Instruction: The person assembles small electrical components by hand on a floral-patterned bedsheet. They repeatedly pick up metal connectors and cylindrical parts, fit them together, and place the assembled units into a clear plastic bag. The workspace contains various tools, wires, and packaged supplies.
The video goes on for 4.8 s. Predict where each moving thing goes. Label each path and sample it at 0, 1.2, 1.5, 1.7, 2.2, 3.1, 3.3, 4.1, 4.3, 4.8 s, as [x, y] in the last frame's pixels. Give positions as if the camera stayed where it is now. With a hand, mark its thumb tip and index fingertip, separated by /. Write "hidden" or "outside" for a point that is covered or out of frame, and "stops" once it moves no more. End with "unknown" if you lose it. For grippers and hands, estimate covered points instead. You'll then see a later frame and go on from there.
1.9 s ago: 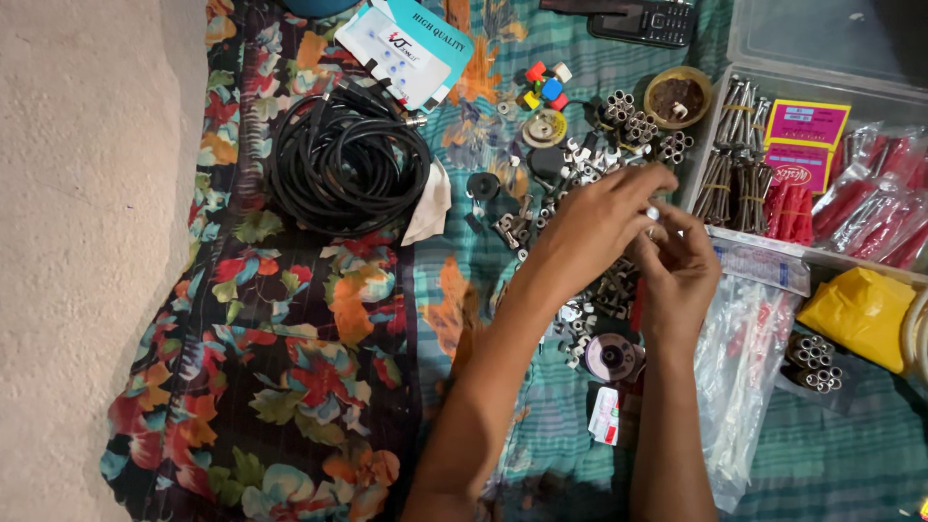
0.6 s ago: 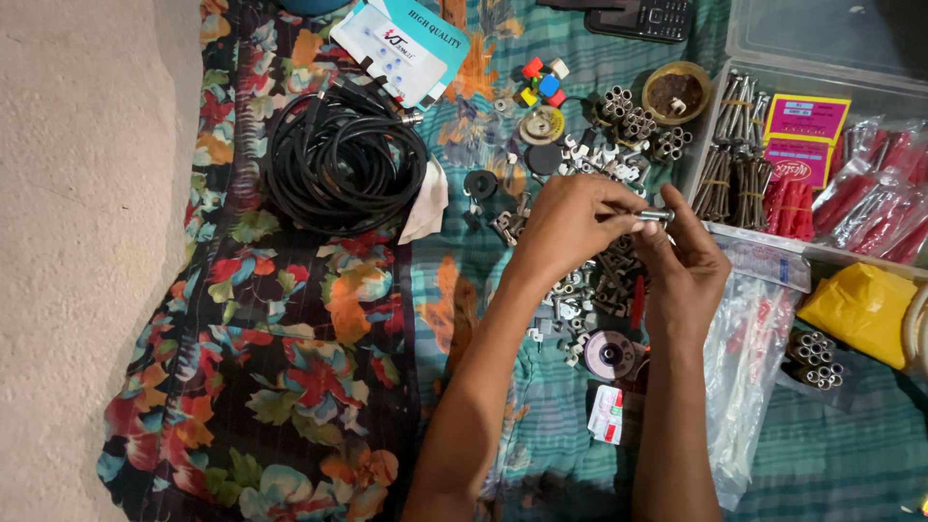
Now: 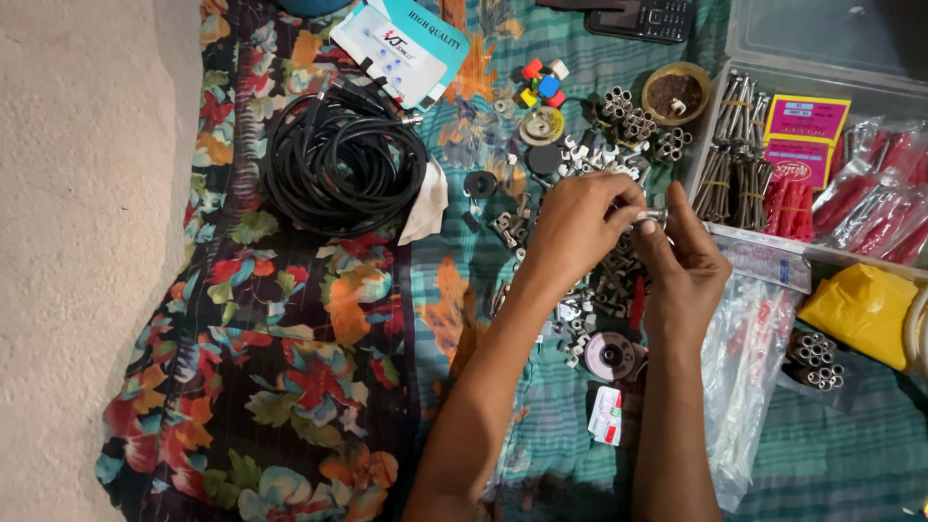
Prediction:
bunch of silver screws: [651, 216] [663, 221] [664, 219] [654, 219] [644, 220] [678, 222] [668, 220] [654, 217] [664, 217] [662, 219]
left hand: [639, 210]/[635, 200] [635, 165]/[631, 163] [620, 174]/[620, 166] [635, 207]/[632, 195] [634, 217]/[638, 202] [629, 204]/[635, 188] [627, 209]/[626, 203] [654, 188]/[661, 171] [663, 204]/[666, 198] [659, 214]/[655, 203]
right hand: [645, 223]/[674, 186] [665, 230]/[676, 210] [664, 227]/[677, 207] [658, 227]/[668, 206] [641, 229]/[651, 208] [683, 228]/[694, 211] [671, 226]/[682, 209] [663, 227]/[669, 209] stops

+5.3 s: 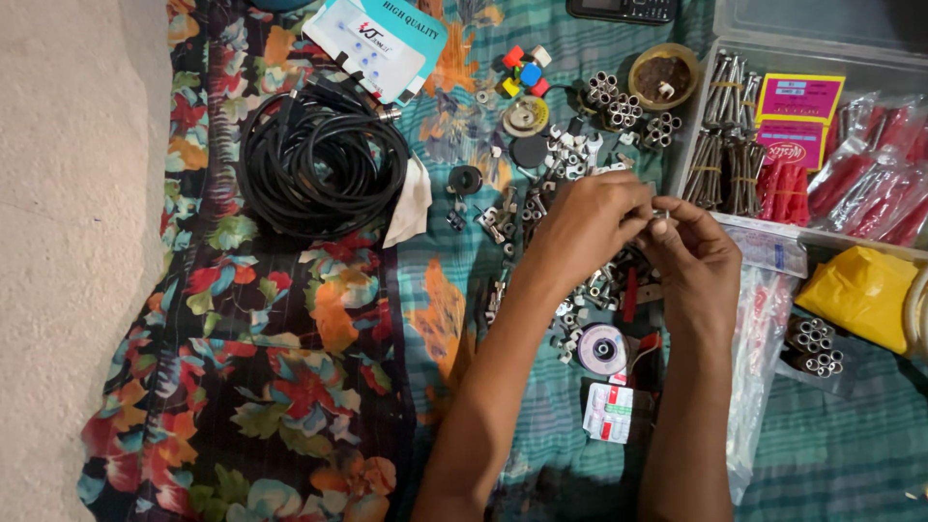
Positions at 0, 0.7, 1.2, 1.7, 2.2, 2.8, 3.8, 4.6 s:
left hand: [644, 219]/[642, 208] [598, 211]/[597, 211] [606, 213]/[601, 210] [598, 210]/[607, 209] [600, 207]/[605, 201] [638, 217]/[639, 210] [649, 226]/[642, 192] [653, 218]/[653, 190]
right hand: [658, 221]/[660, 203] [674, 214]/[676, 201] [677, 217]/[679, 201] [667, 217]/[672, 201] stops

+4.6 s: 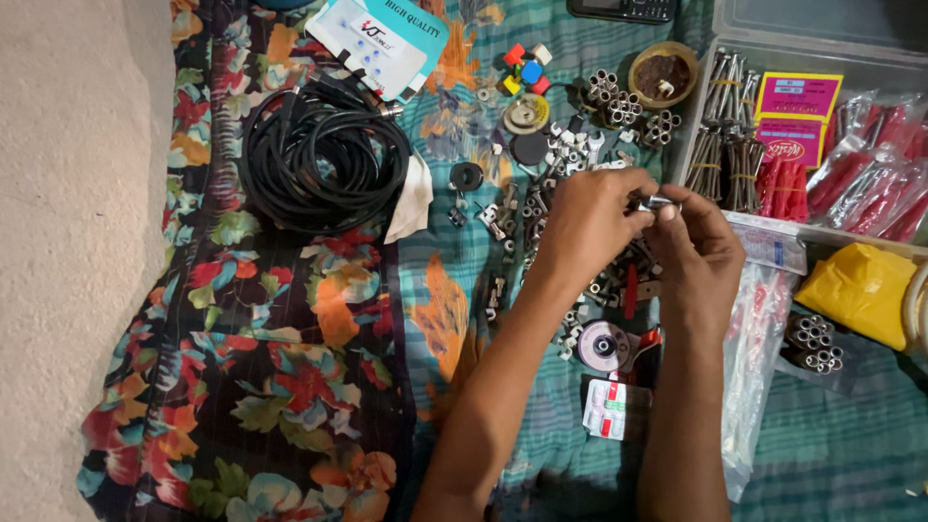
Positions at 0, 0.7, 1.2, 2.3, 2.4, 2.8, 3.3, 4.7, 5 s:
bunch of silver screws: [655, 203] [697, 228] [684, 221] [668, 191] stops
left hand: [653, 215]/[653, 186] [619, 207]/[627, 210] [635, 231]/[628, 210] [647, 198]/[647, 185] [648, 196]/[649, 179] [649, 206]/[654, 182] [652, 199]/[662, 176] [646, 204]/[646, 177] [641, 174]/[644, 157]
right hand: [668, 209]/[670, 191] [716, 229]/[713, 211] [699, 226]/[695, 207] [676, 197]/[678, 180] [676, 197]/[679, 179] [675, 198]/[679, 179] [678, 191]/[682, 175] [674, 192]/[680, 175] [667, 190]/[675, 173]

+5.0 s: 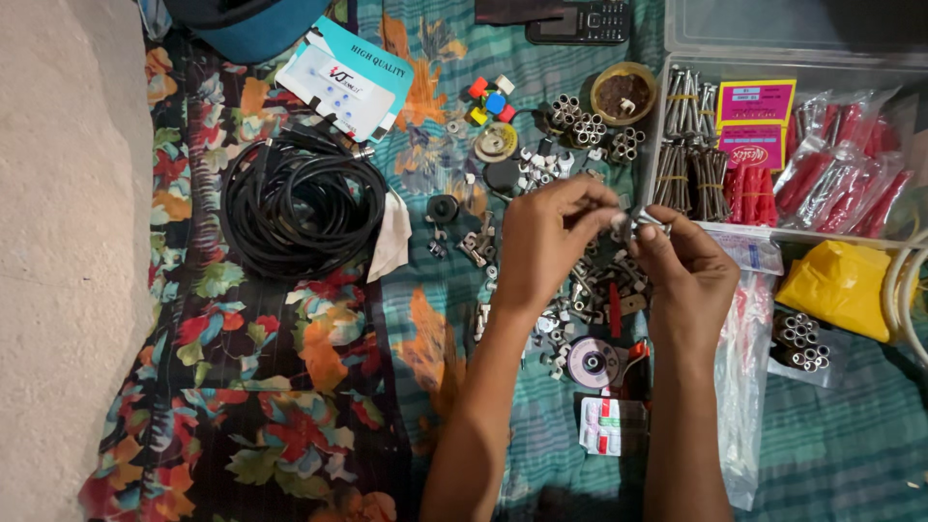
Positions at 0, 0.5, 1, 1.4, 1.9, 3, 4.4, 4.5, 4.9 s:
bunch of silver screws: [645, 223] [639, 221] [641, 231] [663, 239] [685, 246] [674, 234] [671, 234] stops
left hand: [617, 217]/[618, 200] [643, 230]/[645, 204] [628, 232]/[642, 214] [634, 239]/[664, 226] [606, 259]/[616, 258] [602, 241]/[610, 227] [664, 246]/[670, 224] [664, 246]/[671, 224] [674, 262]/[677, 217]
right hand: [646, 228]/[652, 209] [632, 235]/[632, 216] [639, 235]/[641, 218] [667, 242]/[666, 224] [691, 248]/[687, 232] [679, 240]/[676, 220] [678, 238]/[675, 220] stops

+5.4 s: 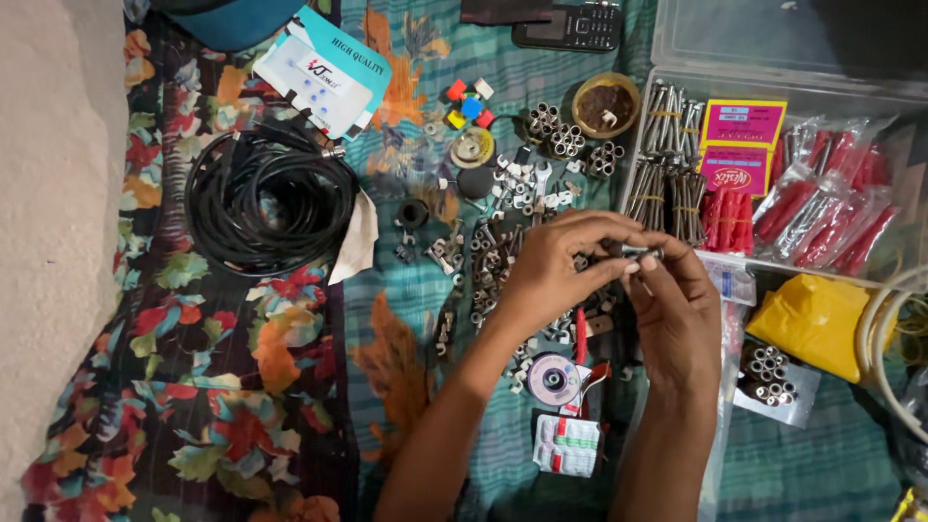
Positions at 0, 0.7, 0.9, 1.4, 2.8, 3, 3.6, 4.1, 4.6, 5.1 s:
bunch of silver screws: [637, 254] [636, 255] [643, 253] [636, 250] [686, 149] [686, 127] [708, 76] [702, 78] [691, 70] [678, 113]
left hand: [631, 266]/[639, 234] [628, 258]/[633, 237] [622, 251]/[626, 230] [622, 235]/[629, 218] [673, 146]/[679, 124] [682, 132]/[693, 110] [697, 72]/[720, 28] [695, 76]/[716, 38] [664, 58]/[686, 23] [652, 59]/[672, 24]
right hand: [651, 259]/[649, 238] [656, 259]/[648, 241] [677, 256]/[666, 242] [645, 250]/[638, 238] [684, 150]/[683, 123] [697, 136]/[691, 110] [731, 102]/[724, 68] [727, 104]/[715, 79] [797, 80]/[705, 59] [735, 150]/[682, 76]

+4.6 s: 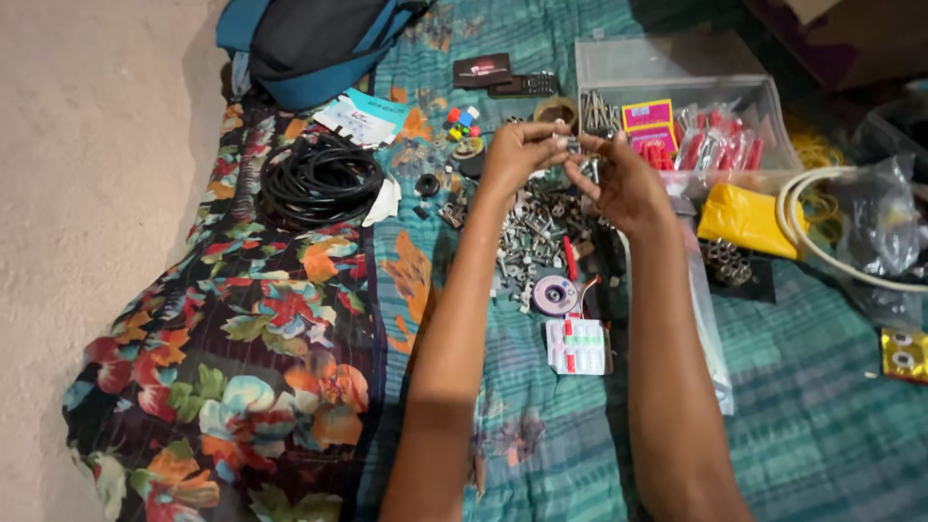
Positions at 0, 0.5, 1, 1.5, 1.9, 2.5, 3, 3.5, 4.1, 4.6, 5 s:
bunch of silver screws: [576, 148] [573, 163] [563, 165] [555, 183] [563, 184] [575, 166] [563, 160] [552, 154] [540, 154] [544, 156] hidden
left hand: [559, 144]/[566, 130] [550, 140]/[557, 128] [553, 151]/[559, 140] [555, 175]/[561, 158] [563, 154]/[577, 147] [552, 117]/[567, 134] [561, 122]/[591, 127] [546, 126]/[560, 126] [536, 133]/[560, 127] [528, 128]/[552, 128] [497, 135]/[503, 153]
right hand: [622, 135]/[582, 144] [602, 163]/[567, 145] [586, 170]/[556, 150] [577, 160]/[555, 160] [580, 161]/[564, 159] [603, 136]/[568, 137] [566, 135]/[557, 127] [567, 166]/[543, 118] [550, 173]/[513, 130] [568, 147]/[570, 106] [567, 245]/[570, 230]

